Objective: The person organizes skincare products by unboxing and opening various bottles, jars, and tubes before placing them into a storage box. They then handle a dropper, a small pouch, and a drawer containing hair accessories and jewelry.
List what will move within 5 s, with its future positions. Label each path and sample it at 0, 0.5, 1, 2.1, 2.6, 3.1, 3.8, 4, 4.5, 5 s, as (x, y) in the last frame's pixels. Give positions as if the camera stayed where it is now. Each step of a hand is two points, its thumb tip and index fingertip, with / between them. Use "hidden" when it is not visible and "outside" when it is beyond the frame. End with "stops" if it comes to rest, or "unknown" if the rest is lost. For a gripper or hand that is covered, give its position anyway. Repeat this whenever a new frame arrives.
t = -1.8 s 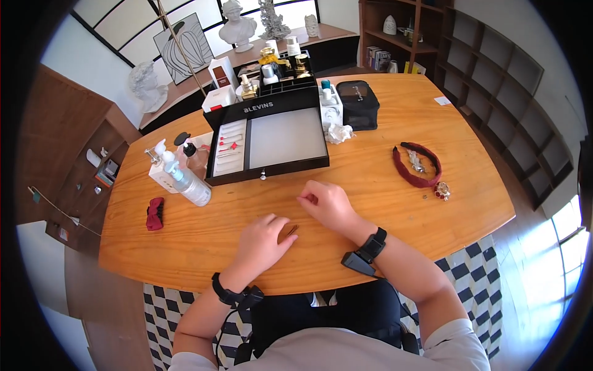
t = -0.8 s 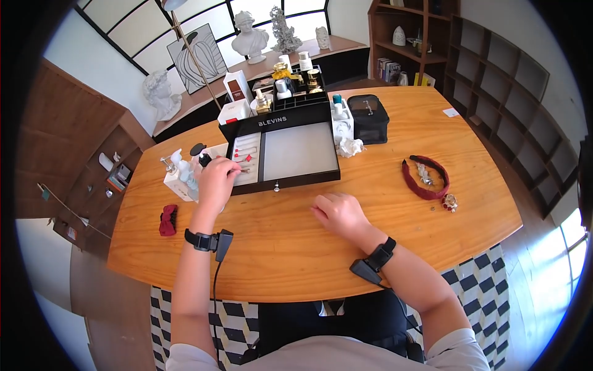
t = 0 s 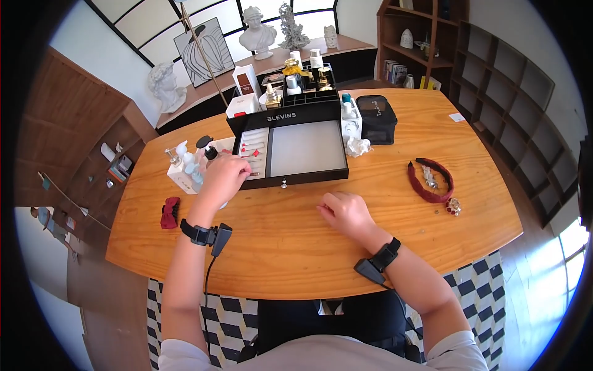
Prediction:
tiny ring: (436, 211) (436, 211) (436, 211) hidden (294, 215) (247, 177) (248, 172) stops
left hand: (245, 173)/(245, 172) (245, 165)/(243, 162) (278, 212)/(268, 223) (298, 230)/(290, 228) (291, 221)/(286, 214) (247, 180)/(243, 176) (240, 168)/(246, 164) (240, 173)/(247, 170) (276, 204)/(274, 209) (289, 211)/(285, 217)
right hand: (322, 207)/(329, 207) (324, 206)/(330, 205) (326, 200)/(338, 207) (388, 209)/(392, 207) (294, 214)/(294, 215) (310, 200)/(307, 199) (301, 212)/(299, 208) (301, 214)/(299, 210) (310, 201)/(314, 208) (357, 189)/(364, 184)

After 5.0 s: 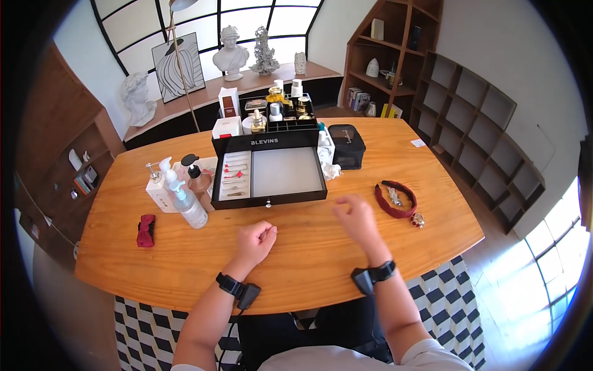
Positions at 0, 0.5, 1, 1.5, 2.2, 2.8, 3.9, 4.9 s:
dark red headband: (396, 200) (398, 184) (284, 208) (281, 214) (291, 164) (285, 171) stops
left hand: (275, 228)/(271, 234) (275, 228)/(271, 233) (247, 218)/(268, 214) (257, 214)/(265, 220) (248, 212)/(270, 212) (253, 213)/(272, 215) (263, 215)/(277, 219) unknown
right hand: (336, 208)/(341, 203) (397, 205)/(401, 197) (317, 209)/(313, 207) (307, 204)/(304, 190) (315, 157)/(321, 155) (308, 188)/(306, 179) (312, 168)/(310, 162) (289, 156)/(290, 158)

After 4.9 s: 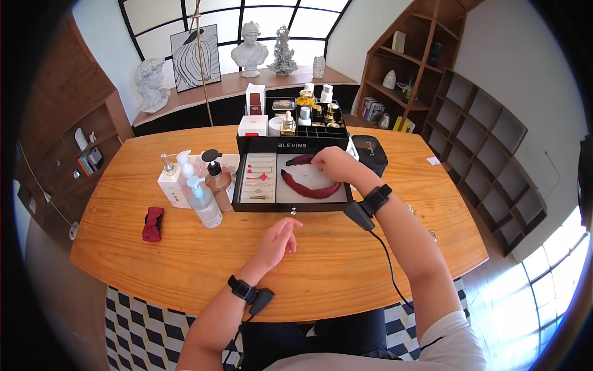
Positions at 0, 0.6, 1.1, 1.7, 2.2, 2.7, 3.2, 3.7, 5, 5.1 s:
white and gold floral hairpin: (410, 209) (410, 209) (410, 209) (410, 203) (313, 227) (311, 233) (313, 236) stops
right hand: (318, 164)/(318, 165) (412, 187)/(413, 177) (421, 226)/(425, 222) (421, 212)/(424, 214) (336, 234)/(336, 238) (327, 237)/(327, 241) stops

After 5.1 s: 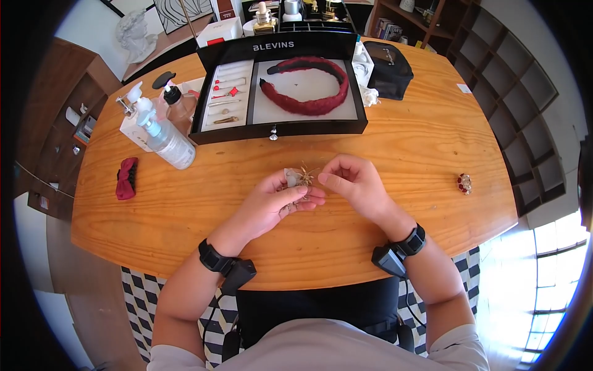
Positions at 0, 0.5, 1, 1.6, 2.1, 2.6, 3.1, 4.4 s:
white and gold floral hairpin: (300, 180) (300, 180) (300, 181) (299, 180) (300, 186) (302, 197) (301, 198) (297, 190)
right hand: (321, 176)/(321, 178) (323, 177)/(324, 177) (323, 175)/(326, 176) (320, 177)/(321, 179) (324, 173)/(323, 173) (316, 192)/(318, 192) (315, 195)/(320, 193) (317, 185)/(316, 175)

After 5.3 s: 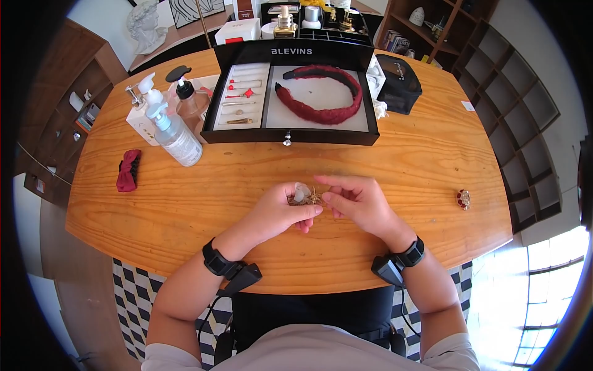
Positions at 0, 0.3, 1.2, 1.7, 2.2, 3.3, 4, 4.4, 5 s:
white and gold floral hairpin: (306, 196) (305, 196) (305, 198) (305, 197) (307, 194) (333, 177) (316, 89) (324, 87) hidden
wide black jewelry drawer: (290, 100) (290, 100) (290, 100) (290, 100) (290, 100) (290, 100) (290, 100) (290, 100) (296, 79)
left hand: (321, 207)/(313, 210) (321, 208)/(314, 210) (321, 210)/(314, 212) (321, 208)/(315, 210) (319, 203)/(317, 205) (252, 174)/(261, 171) (269, 165)/(271, 158) (278, 164)/(282, 146) (279, 93)/(286, 87)
right hand: (326, 198)/(316, 179) (325, 198)/(315, 181) (323, 200)/(315, 185) (328, 191)/(323, 184) (331, 193)/(331, 199) (385, 159)/(385, 164) (357, 86)/(360, 89) (370, 169)/(369, 171) (372, 178)/(371, 176)

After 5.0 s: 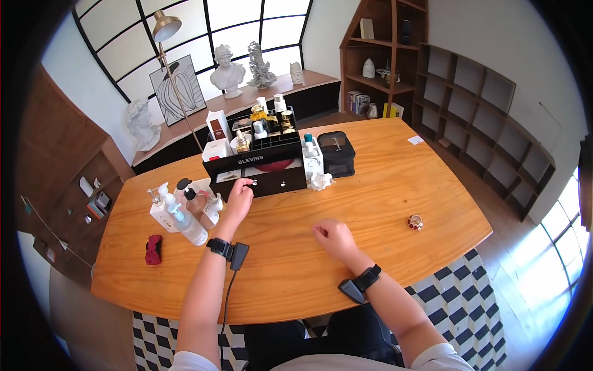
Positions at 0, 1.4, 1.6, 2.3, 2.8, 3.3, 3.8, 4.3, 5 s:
small black drawer: (225, 194) (240, 207) stops
red jeweled claw clip: (415, 223) (415, 223) (415, 223) (401, 218) (390, 214) (318, 212) (318, 209) (318, 209) (314, 217)
dark red bow hair clip: (154, 249) (154, 249) (154, 249) (154, 249) (154, 249) (154, 249) (154, 249) (150, 239) (277, 225)
left hand: (249, 189)/(252, 184) (243, 225)/(245, 235) (245, 229)/(243, 243) (249, 231)/(241, 244) (247, 229)/(240, 243) (249, 231)/(242, 245) (163, 229)/(160, 231) (157, 248)/(141, 237) (265, 221)/(273, 218)
right hand: (315, 230)/(316, 229) (314, 230)/(315, 230) (316, 230)/(317, 229) (389, 211)/(398, 199) (386, 217)/(393, 217) (319, 219)/(316, 215) (321, 219)/(324, 206) (321, 220)/(324, 208) (323, 217)/(319, 210)

